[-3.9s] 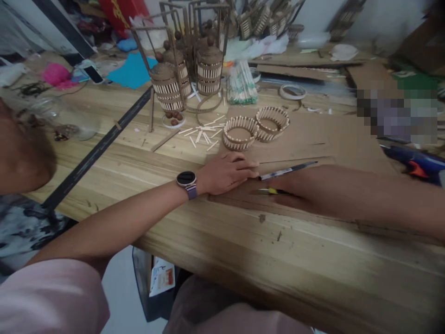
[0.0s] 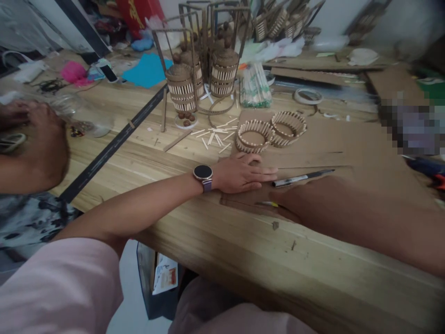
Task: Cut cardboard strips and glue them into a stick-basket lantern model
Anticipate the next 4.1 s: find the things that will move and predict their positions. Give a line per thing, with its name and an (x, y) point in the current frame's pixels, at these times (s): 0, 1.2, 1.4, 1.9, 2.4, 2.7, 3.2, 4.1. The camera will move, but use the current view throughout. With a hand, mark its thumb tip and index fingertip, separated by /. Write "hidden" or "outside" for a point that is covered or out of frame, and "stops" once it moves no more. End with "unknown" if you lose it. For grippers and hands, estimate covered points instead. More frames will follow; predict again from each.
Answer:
yellow and black utility knife: (274, 205) (269, 208) (300, 217) (269, 259) (307, 275) stops
large brown cardboard sheet: (327, 165) (327, 165) (327, 165) (327, 165) (322, 175) (328, 175) (340, 178) (340, 179)
left hand: (261, 186)/(276, 179) (260, 186)/(276, 179) (260, 186)/(274, 178) (261, 189)/(271, 178) (238, 210)/(246, 187) (239, 209)/(247, 194) (254, 191)/(268, 184) (272, 200)/(270, 177)
right hand: (276, 193)/(271, 196) (288, 205)/(276, 208) (318, 215)/(295, 210) (266, 276)/(277, 264) (365, 236)/(346, 212) (396, 243)/(356, 226) (400, 243)/(391, 216) (428, 235)/(407, 214)

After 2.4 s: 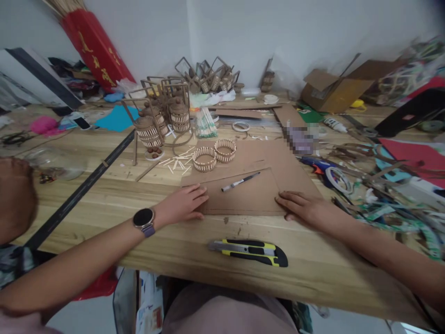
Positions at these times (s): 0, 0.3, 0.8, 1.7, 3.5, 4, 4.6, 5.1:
yellow and black utility knife: (250, 250) (250, 250) (250, 250) (250, 250) (386, 265) (310, 251) (321, 246) hidden
large brown cardboard sheet: (250, 178) (250, 177) (252, 178) (253, 178) (252, 182) (244, 188) stops
left hand: (202, 218)/(206, 198) (202, 216)/(207, 203) (206, 198)/(215, 190) (218, 201)/(216, 185) (208, 206)/(218, 195) (206, 228)/(210, 214) (204, 227)/(210, 214) (270, 230)/(267, 215)
right hand: (285, 213)/(274, 201) (296, 212)/(276, 207) (292, 210)/(278, 194) (297, 201)/(276, 190) (370, 245)/(361, 237) (312, 239)/(296, 228) (322, 240)/(309, 259) unknown

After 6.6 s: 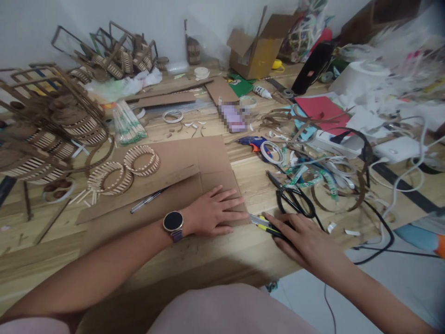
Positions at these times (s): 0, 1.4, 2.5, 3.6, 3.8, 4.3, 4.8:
yellow and black utility knife: (270, 227) (268, 218) (251, 226) (248, 210) (248, 204) (246, 215) (237, 219)
large brown cardboard sheet: (174, 188) (173, 186) (182, 189) (185, 187) stops
left hand: (233, 231)/(247, 216) (220, 207)/(231, 195) (227, 196)/(235, 185) (204, 201)/(210, 185) (205, 198)/(211, 183) unknown
right hand: (276, 236)/(264, 216) (270, 224)/(264, 206) (253, 232)/(249, 213) (247, 215)/(245, 199) (249, 211)/(245, 195) (247, 219)/(242, 202) (238, 226)/(234, 208)

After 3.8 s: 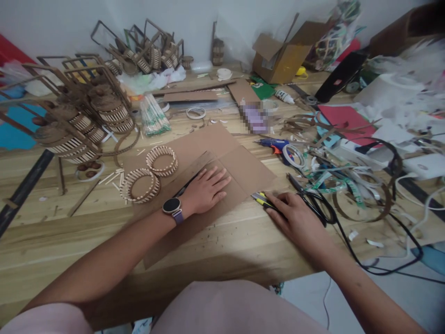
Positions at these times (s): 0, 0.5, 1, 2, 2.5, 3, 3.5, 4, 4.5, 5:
yellow and black utility knife: (267, 204) (265, 214) (256, 217) (250, 208) (242, 220) (242, 217) (239, 217) (236, 226) (233, 217) (232, 214)
large brown cardboard sheet: (205, 181) (205, 181) (205, 181) (199, 179) (193, 182) stops
right hand: (269, 210)/(264, 195) (267, 218)/(261, 201) (258, 223)/(253, 206) (253, 215)/(248, 200) (245, 225)/(240, 208) (246, 224)/(241, 207) (243, 226)/(239, 209) (237, 232)/(235, 213) (235, 224)/(232, 208) (235, 222)/(231, 206)

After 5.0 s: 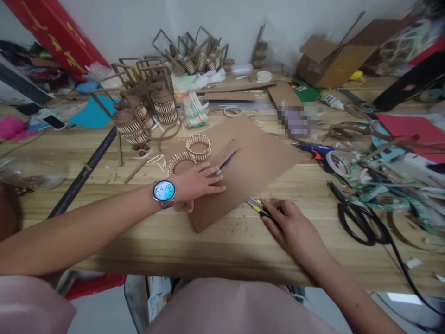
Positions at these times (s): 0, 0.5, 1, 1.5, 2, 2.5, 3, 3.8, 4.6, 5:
yellow and black utility knife: (263, 210) (259, 221) (243, 222) (243, 231) (229, 233) (251, 243) (251, 243) (251, 243) (237, 237) (231, 244)
left hand: (195, 207)/(224, 191) (195, 206)/(224, 191) (195, 205)/(224, 191) (196, 206)/(224, 190) (195, 206)/(224, 189) (194, 216)/(222, 191) (194, 215)/(222, 190) (194, 212)/(224, 190) (194, 206)/(224, 190) (192, 207)/(225, 189)
right hand: (265, 218)/(261, 203) (260, 225)/(256, 209) (250, 232)/(245, 216) (245, 234)/(241, 218) (237, 239)/(231, 223) (300, 210)/(292, 196) (332, 171)/(334, 165) (285, 200)/(283, 192) (241, 246)/(230, 226) (238, 251)/(226, 231)

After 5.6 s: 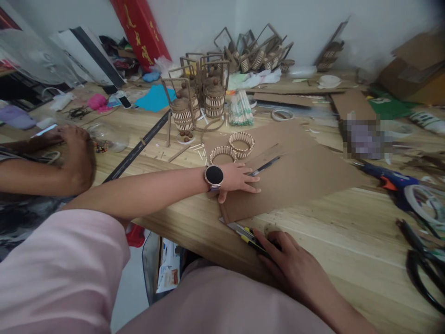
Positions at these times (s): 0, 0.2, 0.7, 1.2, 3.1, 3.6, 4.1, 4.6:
yellow and black utility knife: (253, 241) (254, 242) (278, 259) (288, 259) stops
large brown cardboard sheet: (282, 167) (282, 167) (282, 167) (267, 172) (281, 123) (274, 125) (284, 121) (284, 121)
long narrow cardboard strip: hidden hidden hidden hidden (295, 195) (284, 187) (284, 187) (290, 184)
small round stick basket: (222, 156) (222, 156) (222, 156) (222, 156) (222, 156) (222, 156) (233, 126) (244, 96)
left hand: (219, 198)/(258, 192) (220, 199)/(257, 192) (222, 206)/(249, 190) (223, 216)/(232, 202) (247, 203)/(248, 197) (256, 147)/(254, 143) unknown
right hand: (264, 251)/(253, 232) (265, 253)/(252, 235) (290, 273)/(280, 241) (341, 171)/(341, 170) (335, 132)/(331, 135) (326, 144)/(327, 144) (295, 221)/(285, 208) (297, 186)/(291, 186)

